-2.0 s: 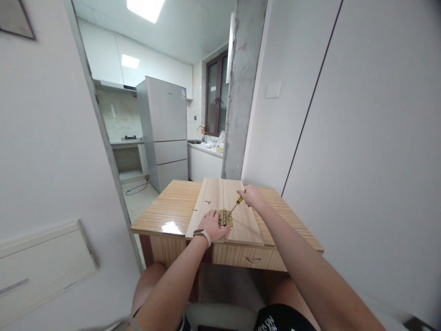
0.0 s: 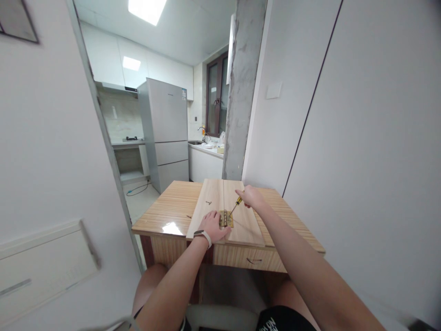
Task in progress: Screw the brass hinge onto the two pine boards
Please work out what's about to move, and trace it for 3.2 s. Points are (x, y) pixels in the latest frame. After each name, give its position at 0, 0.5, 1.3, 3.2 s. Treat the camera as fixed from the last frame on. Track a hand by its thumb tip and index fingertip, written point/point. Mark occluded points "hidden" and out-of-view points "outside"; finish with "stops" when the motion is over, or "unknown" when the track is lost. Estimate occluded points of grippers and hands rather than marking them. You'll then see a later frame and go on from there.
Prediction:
left hand: (231, 228)/(223, 216) (231, 228)/(223, 216) (231, 228)/(223, 216) (210, 205)/(210, 204)

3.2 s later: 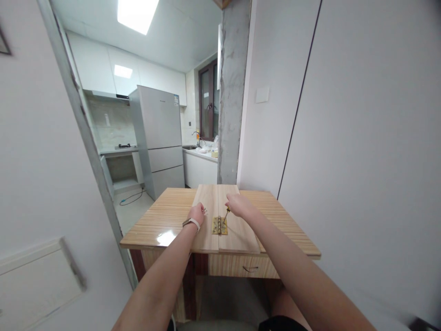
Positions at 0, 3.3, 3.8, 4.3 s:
left hand: (204, 211)/(204, 211) (223, 235)/(218, 222) stops

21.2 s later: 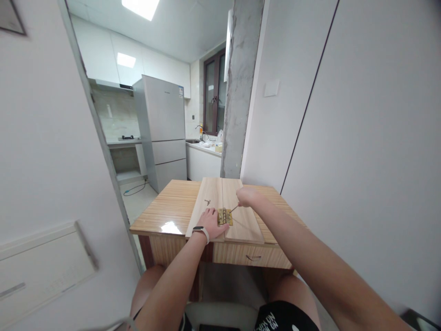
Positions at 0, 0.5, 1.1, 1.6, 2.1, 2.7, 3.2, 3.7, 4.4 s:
yellow and black screwdriver: (238, 205) (238, 206) (236, 207) (239, 207) (231, 205) (224, 200) (213, 200) (221, 190) (237, 195)
right hand: (242, 208)/(239, 201) (241, 205)/(239, 203) (238, 209)/(238, 206) (244, 207)/(241, 204) (227, 208)/(234, 210) (225, 205)/(226, 205) (213, 205)/(214, 204) (223, 195)/(223, 191) (238, 188)/(241, 185)

